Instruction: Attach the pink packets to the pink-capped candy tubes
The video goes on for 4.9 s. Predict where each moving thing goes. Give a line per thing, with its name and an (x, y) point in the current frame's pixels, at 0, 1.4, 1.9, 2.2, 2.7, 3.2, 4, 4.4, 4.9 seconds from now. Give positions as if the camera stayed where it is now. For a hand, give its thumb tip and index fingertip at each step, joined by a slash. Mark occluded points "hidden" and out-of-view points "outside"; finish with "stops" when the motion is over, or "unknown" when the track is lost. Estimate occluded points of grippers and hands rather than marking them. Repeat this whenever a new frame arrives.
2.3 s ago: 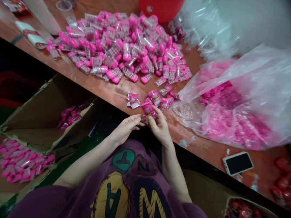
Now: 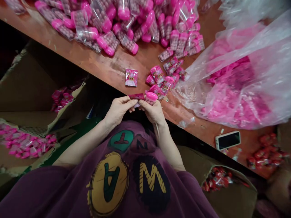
pink-capped candy tube: (151, 97) (141, 111) (139, 110) (139, 112) (139, 109) (138, 109) stops
left hand: (139, 100)/(138, 102) (135, 96)/(133, 104) (141, 103)/(138, 102) (143, 105)/(141, 108) (142, 104)/(141, 107) (141, 102)/(141, 107) (138, 99)/(136, 106) stops
right hand: (138, 99)/(141, 102) (141, 107)/(140, 110) (138, 109)/(141, 99) (139, 110)/(139, 98) (138, 111)/(141, 98) (138, 111)/(139, 98) stops

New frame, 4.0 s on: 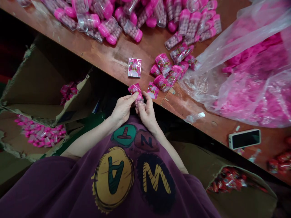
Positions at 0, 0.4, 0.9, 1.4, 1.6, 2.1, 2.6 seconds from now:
pink printed packet: (135, 90) (137, 90) (137, 90) (138, 92) (141, 93) (139, 94) (161, 83)
pink-capped candy tube: (139, 101) (139, 101) (140, 100) (139, 100) (141, 99) (140, 99) (161, 87)
left hand: (142, 91)/(140, 98) (143, 92)/(142, 98) (142, 92)/(141, 98) (143, 96)/(142, 100) (144, 98)/(142, 103) (143, 94)/(140, 102) (148, 86)/(152, 90)
right hand: (138, 102)/(141, 91) (140, 102)/(141, 91) (140, 101)/(141, 90) (138, 102)/(142, 91) (141, 102)/(144, 90) (139, 104)/(142, 91) (157, 92)/(161, 78)

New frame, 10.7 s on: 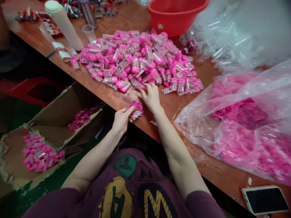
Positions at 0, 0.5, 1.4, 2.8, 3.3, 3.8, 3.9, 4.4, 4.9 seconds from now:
pink printed packet: (135, 109) (138, 115) (151, 128) (151, 132) (153, 135) (154, 136) (155, 136) (154, 136) (152, 138)
pink-capped candy tube: (140, 87) (167, 115) (165, 133) (165, 142) (151, 148) (150, 145) (151, 144) (150, 147) (148, 146)
left hand: (135, 105)/(134, 111) (139, 111)/(136, 118) (155, 128)/(151, 133) (154, 124)/(149, 132) (153, 125)/(151, 132) (155, 130)/(153, 137) (156, 130)/(153, 138) (153, 128)/(150, 137) (155, 133)/(152, 138)
right hand: (142, 89)/(142, 85) (163, 114)/(166, 115) (153, 131)/(158, 127) (163, 142)/(164, 140) (148, 149)/(150, 145) (149, 147)/(150, 140) (150, 148)/(151, 140) (149, 149)/(150, 143) (148, 150)/(148, 143)

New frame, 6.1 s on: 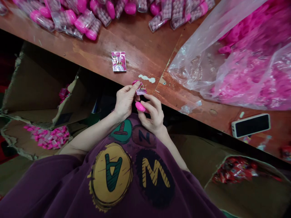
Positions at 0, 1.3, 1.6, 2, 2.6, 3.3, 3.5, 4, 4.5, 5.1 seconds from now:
pink printed packet: (140, 88) (141, 87) (141, 88) (142, 87) (143, 87) (141, 87) (141, 90) (146, 93) (141, 90) (130, 86)
pink-capped candy tube: (140, 107) (152, 102) (150, 103) (147, 101) (149, 101) (148, 101) (148, 101) (147, 100) (143, 101) (133, 91)
left hand: (142, 78)/(138, 92) (141, 80)/(140, 91) (142, 82)/(141, 92) (142, 84)/(142, 92) (151, 90)/(149, 99) (148, 91)/(147, 99) (150, 93)/(148, 101) (152, 98)/(148, 107) (145, 88)/(144, 99) (135, 85)/(134, 96)
right hand: (139, 110)/(139, 102) (151, 102)/(151, 102) (151, 102)/(149, 103) (148, 101)/(145, 105) (144, 102)/(145, 103) (145, 102)/(149, 94) (144, 102)/(147, 95) (150, 99)/(148, 92) (143, 103)/(144, 92) (134, 96)/(136, 90)

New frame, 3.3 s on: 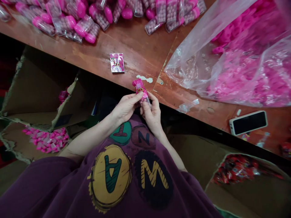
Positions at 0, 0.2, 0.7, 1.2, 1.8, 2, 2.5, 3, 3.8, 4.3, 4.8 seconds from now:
pink printed packet: (139, 87) (139, 89) (144, 92) (139, 89) (128, 85) (109, 82) hidden hidden hidden hidden hidden
pink-capped candy tube: (145, 100) (146, 100) (145, 99) (141, 100) (131, 90) (111, 85) hidden hidden hidden hidden hidden
pink printed packet: (117, 63) (117, 63) (117, 63) (117, 63) (117, 63) (117, 63) (120, 61) (115, 57) (118, 55) (119, 51) (122, 41)
pink printed packet: hidden hidden hidden hidden hidden hidden hidden hidden (136, 57) (128, 53) (131, 55)
left hand: (146, 90)/(144, 98) (147, 92)/(146, 100) (150, 96)/(146, 106) (143, 87)/(142, 98) (133, 84)/(132, 95) (109, 78)/(113, 85) (77, 71)/(81, 73) (105, 52)/(110, 65) (125, 55)/(122, 66) (130, 52)/(127, 63) (127, 40)/(123, 53)
right hand: (143, 101)/(147, 93) (142, 101)/(145, 94) (148, 98)/(146, 92) (141, 102)/(142, 91) (132, 95)/(135, 89) (123, 92)/(123, 84) (122, 71)/(117, 62) (125, 73)/(119, 66) (133, 55)/(133, 67) (130, 54)/(130, 61) (130, 42)/(132, 57)

